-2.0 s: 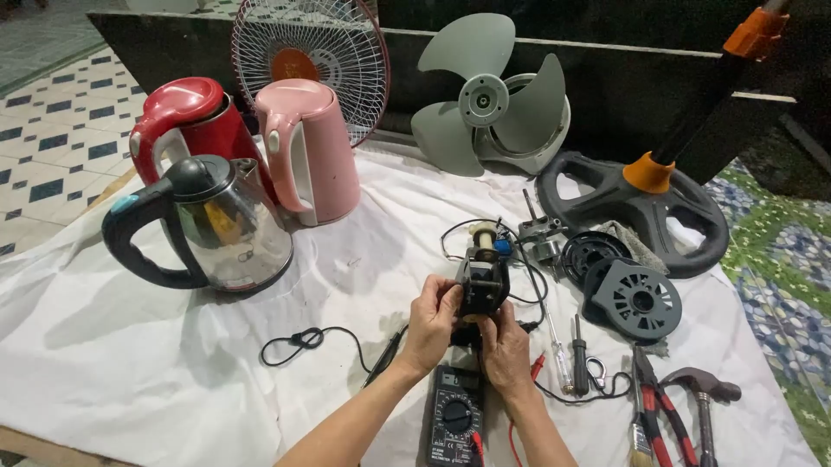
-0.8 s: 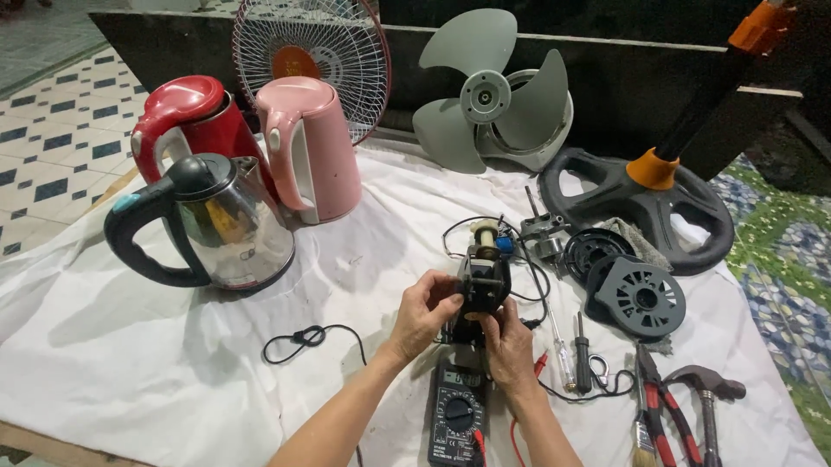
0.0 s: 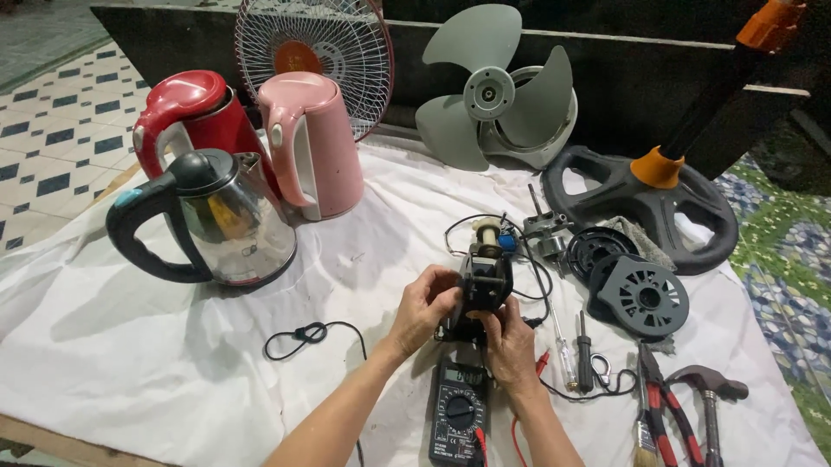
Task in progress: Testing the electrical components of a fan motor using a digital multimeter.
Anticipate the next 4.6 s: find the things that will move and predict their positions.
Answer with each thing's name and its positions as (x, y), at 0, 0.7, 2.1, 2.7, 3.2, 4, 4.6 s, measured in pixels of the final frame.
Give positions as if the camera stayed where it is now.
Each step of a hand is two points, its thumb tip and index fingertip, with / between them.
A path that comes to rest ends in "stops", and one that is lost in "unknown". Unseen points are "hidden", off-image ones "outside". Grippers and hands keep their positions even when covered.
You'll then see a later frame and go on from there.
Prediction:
left hand: (459, 291)/(461, 281) (461, 297)/(460, 281) (457, 284)/(450, 297) (463, 299)/(459, 287) stops

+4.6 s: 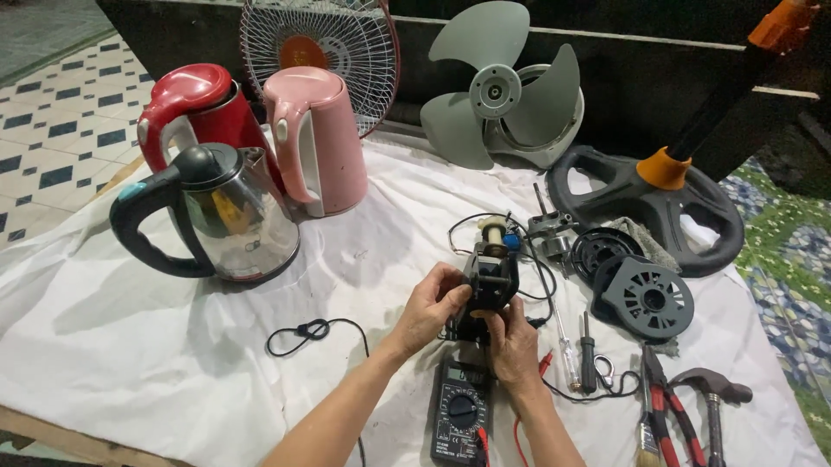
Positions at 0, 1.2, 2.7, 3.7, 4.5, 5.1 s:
left hand: (467, 287)/(465, 285) (477, 318)/(465, 268) (473, 310)/(470, 279) (484, 322)/(472, 267) (489, 319)/(477, 269) (483, 330)/(474, 272)
right hand: (489, 309)/(492, 298) (486, 314)/(495, 294) (486, 315)/(497, 297) (504, 309)/(499, 307) (501, 308)/(499, 306) (506, 315)/(500, 322)

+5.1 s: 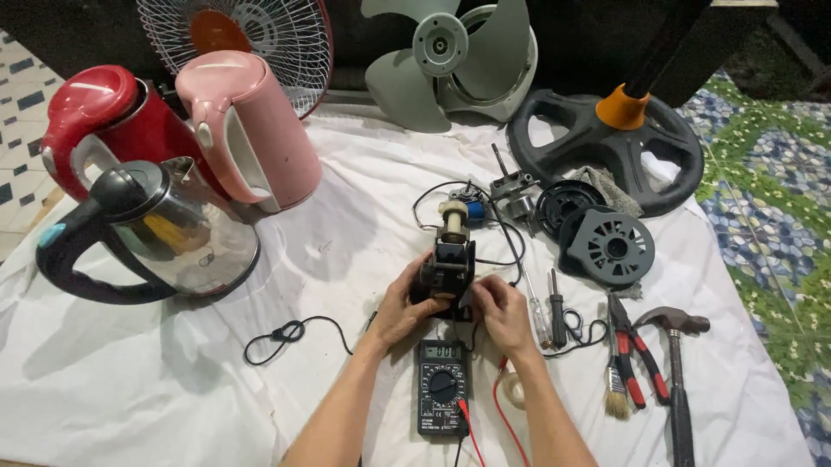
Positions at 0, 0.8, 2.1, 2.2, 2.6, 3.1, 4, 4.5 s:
right hand: (474, 286)/(470, 293) (475, 317)/(458, 308) (456, 310)/(459, 314) (459, 312)/(459, 315) (463, 317)/(454, 310) (464, 324)/(457, 320) (457, 332)/(452, 334) (465, 324)/(462, 322)

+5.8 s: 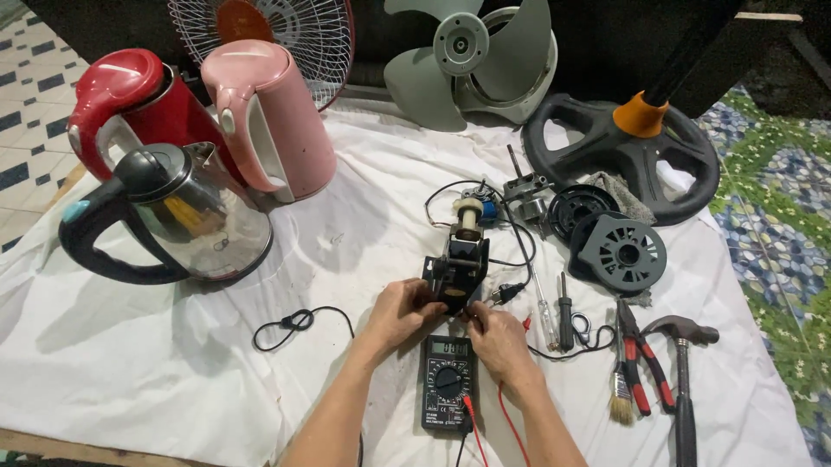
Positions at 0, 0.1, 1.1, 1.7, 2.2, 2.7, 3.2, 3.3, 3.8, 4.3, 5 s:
left hand: (441, 304)/(436, 306) (443, 304)/(436, 310) (440, 302)/(434, 306) (448, 292)/(433, 265) (440, 279)/(437, 255) (442, 279)/(437, 250) (455, 299)/(441, 264) stops
right hand: (469, 324)/(469, 318) (470, 325)/(467, 319) (471, 326)/(469, 319) (465, 303)/(471, 304) (467, 302)/(477, 287) (462, 302)/(467, 297) (455, 315)/(459, 315) (462, 317)/(463, 312) (471, 321)/(463, 319) (469, 329)/(463, 333) (460, 317)/(460, 318)

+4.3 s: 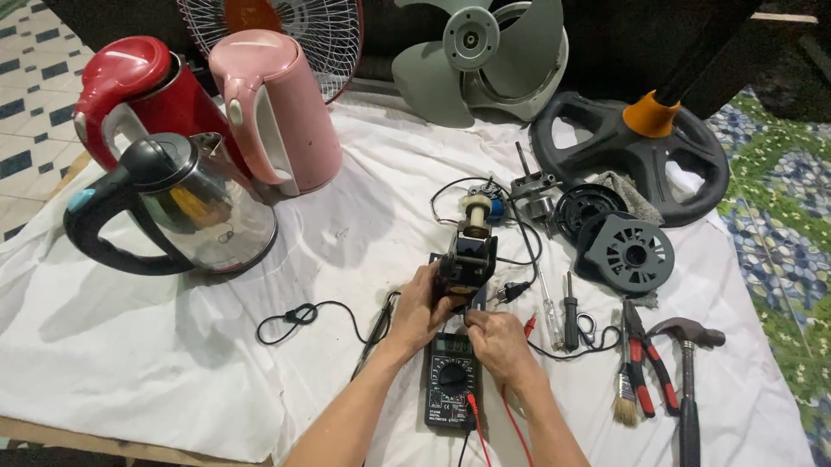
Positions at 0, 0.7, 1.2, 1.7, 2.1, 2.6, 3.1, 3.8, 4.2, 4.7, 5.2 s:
left hand: (453, 294)/(447, 261) (459, 296)/(447, 264) (461, 300)/(448, 262) (456, 297)/(448, 264) (447, 299)/(447, 263) (452, 295)/(447, 261) (459, 301)/(449, 263) (449, 267)/(453, 258) (445, 273)/(441, 265) (447, 268)/(439, 263) (454, 259)/(442, 262)
right hand: (473, 328)/(467, 332) (465, 315)/(465, 317) (468, 310)/(464, 312) (470, 321)/(465, 320) (470, 327)/(465, 333) (470, 318)/(465, 316) (465, 306)/(467, 316) (500, 272)/(489, 264) (484, 273)/(478, 279) (487, 274)/(486, 282) (489, 274)/(488, 281)

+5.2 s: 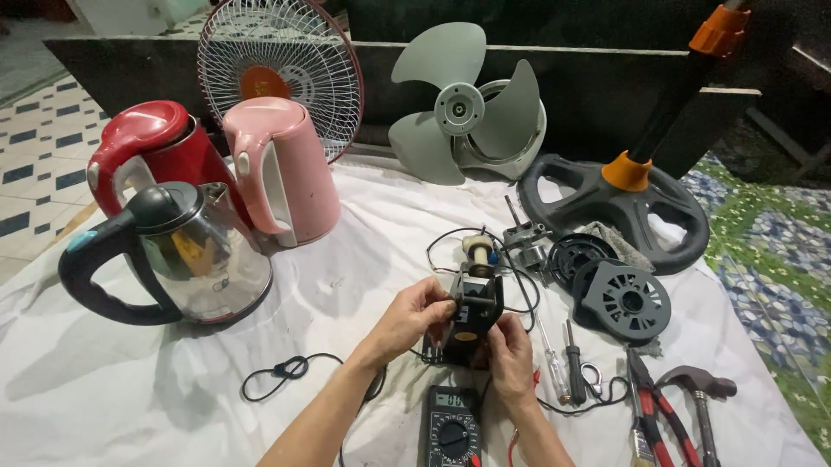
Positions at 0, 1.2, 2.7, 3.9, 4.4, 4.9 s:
left hand: (453, 303)/(442, 307) (447, 310)/(430, 325) (448, 302)/(444, 297) (445, 319)/(441, 310) (439, 327)/(441, 303) (444, 338)/(446, 300)
right hand: (490, 322)/(489, 330) (487, 324)/(485, 330) (484, 337)/(485, 316) stops

